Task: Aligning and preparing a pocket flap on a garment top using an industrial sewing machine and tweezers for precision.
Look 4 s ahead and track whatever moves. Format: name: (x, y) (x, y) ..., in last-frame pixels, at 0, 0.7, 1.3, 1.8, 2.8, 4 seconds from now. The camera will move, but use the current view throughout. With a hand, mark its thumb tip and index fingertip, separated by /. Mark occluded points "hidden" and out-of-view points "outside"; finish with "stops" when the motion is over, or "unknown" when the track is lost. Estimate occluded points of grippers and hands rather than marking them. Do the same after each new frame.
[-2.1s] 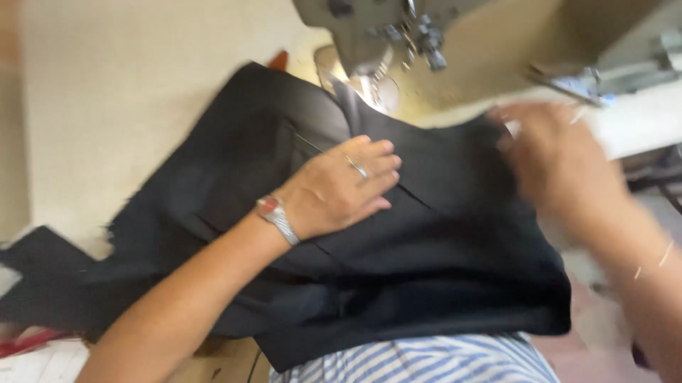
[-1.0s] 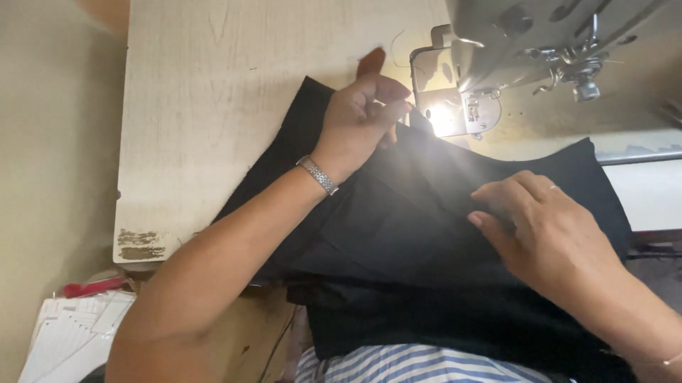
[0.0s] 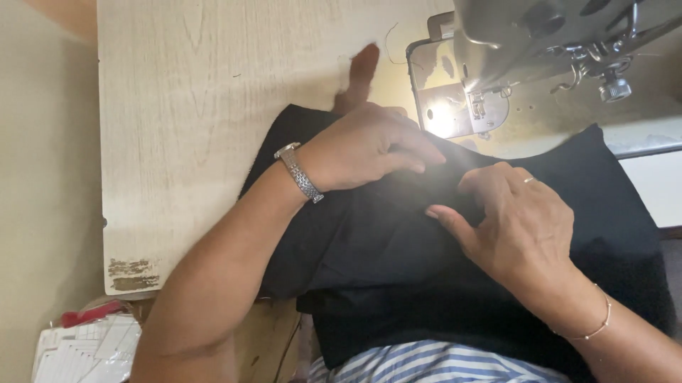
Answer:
black garment panel with pocket: (396, 236) (397, 239) (397, 241) (396, 242) (397, 240) (409, 249)
left hand: (423, 163)/(440, 164) (425, 126)/(427, 127) (434, 136)/(426, 135) (413, 128)/(407, 105) (391, 144)/(386, 161) (452, 170)/(422, 191)
right hand: (433, 208)/(471, 191) (462, 197)/(476, 200) (442, 202)/(448, 187) (445, 200)/(442, 192) (465, 231)/(479, 207) (470, 197)/(469, 204)

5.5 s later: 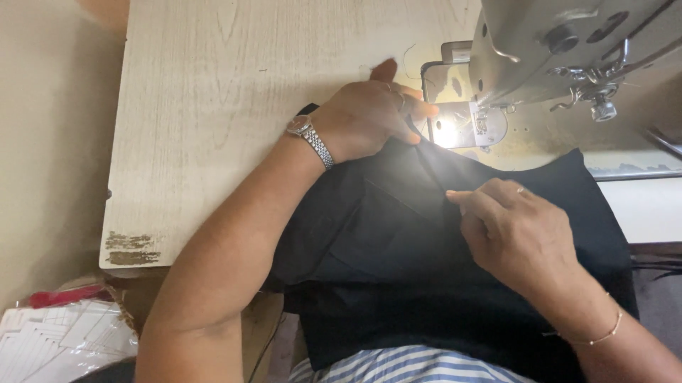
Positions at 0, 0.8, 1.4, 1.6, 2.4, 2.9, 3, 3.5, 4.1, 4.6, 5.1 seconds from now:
black garment panel with pocket: (403, 243) (405, 237) (397, 228) (394, 215) (389, 216) (391, 219) (391, 218) (403, 217) (398, 219) (391, 215) (386, 221)
left hand: (395, 131)/(422, 136) (259, 235)/(222, 203) (284, 67)/(261, 54) (313, 37)/(319, 31) (443, 123)/(432, 127) (439, 143)/(473, 142) (442, 144)/(474, 145) (474, 141)/(463, 139) (451, 137)/(447, 143) (437, 77)/(431, 96) (451, 128)/(431, 142)
right hand: (471, 199)/(452, 199) (459, 200)/(430, 173) (472, 192)/(452, 155) (474, 194)/(453, 158) (468, 194)/(452, 155) (462, 197)/(473, 173) (464, 196)/(474, 173) (469, 195)/(480, 170) (473, 187)/(477, 170) (493, 164)/(467, 156) (478, 164)/(471, 159)

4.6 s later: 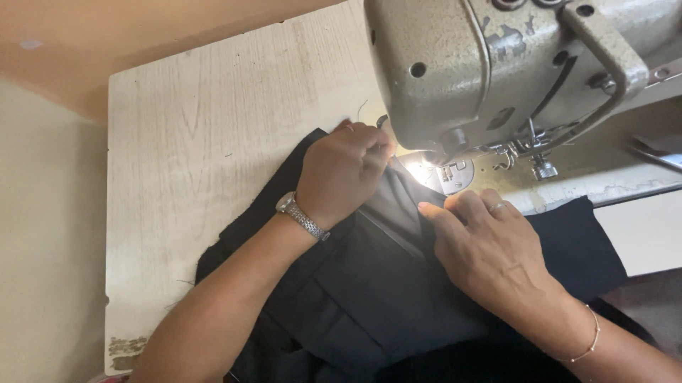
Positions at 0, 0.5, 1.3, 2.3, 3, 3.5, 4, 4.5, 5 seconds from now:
left hand: (382, 142)/(382, 159) (412, 182)/(395, 199) (443, 337)/(430, 318) (408, 182)/(407, 185) (384, 147)/(378, 156) (421, 186)/(398, 195) (420, 188)/(410, 170) (408, 173)/(404, 154) (399, 175)/(378, 179)
right hand: (459, 215)/(429, 213) (443, 218)/(433, 216) (448, 219)/(444, 226) (445, 225)/(442, 219) (431, 220)/(423, 214) (435, 221)/(431, 221) (433, 228)/(442, 226) (430, 231)/(425, 202) (436, 230)/(427, 201)

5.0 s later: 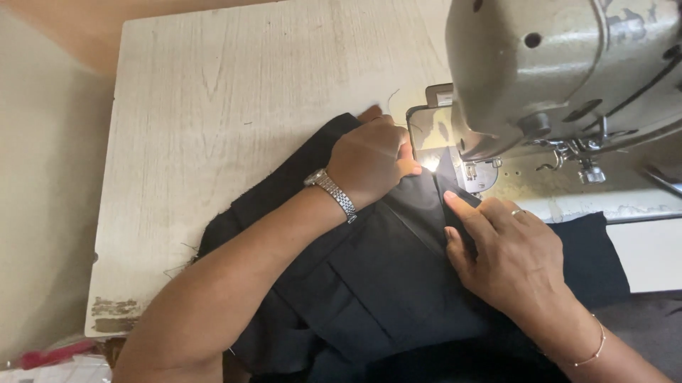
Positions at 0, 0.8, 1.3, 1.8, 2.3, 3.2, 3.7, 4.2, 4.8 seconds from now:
black garment panel with pocket: (378, 277) (370, 278) (366, 278) (367, 281) (368, 280) (367, 283) (378, 283) (403, 282) (403, 278)
left hand: (420, 170)/(400, 171) (399, 156)/(396, 169) (410, 175)/(439, 171) (438, 233)/(444, 186) (442, 241)/(444, 192) (430, 233)/(443, 194) (452, 255)/(460, 192) (477, 251)/(483, 184) (469, 250)/(482, 181)
right hand: (453, 229)/(451, 198) (454, 228)/(445, 179) (451, 226)/(443, 177) (453, 242)/(454, 202) (455, 253)/(455, 217) (454, 256)/(455, 217) (470, 271)/(464, 212) (497, 265)/(493, 208) (494, 256)/(490, 202)

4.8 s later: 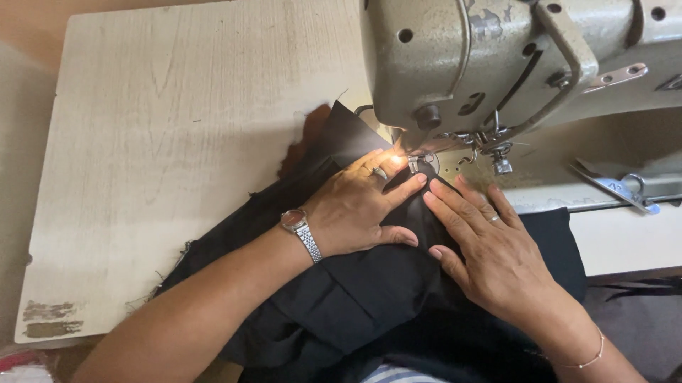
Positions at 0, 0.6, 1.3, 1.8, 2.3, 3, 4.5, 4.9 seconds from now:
black garment panel with pocket: (350, 271) (350, 269) (349, 288) (322, 282) (293, 242) (324, 296) (311, 260) (291, 272)
left hand: (414, 244)/(424, 177) (409, 241)/(427, 177) (209, 369)/(147, 359) outside unknown
right hand: (434, 248)/(429, 197) (431, 242)/(426, 191) (503, 293)/(496, 246) (536, 304)/(546, 289) (509, 346)/(496, 333) (507, 336)/(513, 364) (448, 363)/(439, 348) (418, 247)/(425, 219)

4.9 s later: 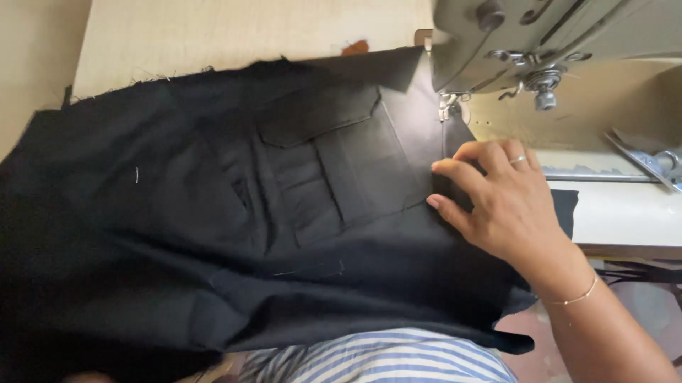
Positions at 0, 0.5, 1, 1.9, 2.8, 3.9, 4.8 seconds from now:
black garment panel with pocket: (298, 213) (306, 199) (304, 192) (289, 190) (274, 195) (274, 196) (290, 175)
left hand: (312, 224)/(307, 193) (303, 88)/(312, 56) (325, 138)/(298, 63) (412, 187)/(406, 175) (418, 227)/(405, 166) (418, 225)/(404, 168) (408, 230)/(427, 161)
right hand: (429, 196)/(441, 168) (432, 195)/(445, 168) (443, 205)/(459, 190) (471, 192)/(501, 182) (454, 187)/(446, 161) (464, 191)/(461, 158) (454, 204)/(437, 188)

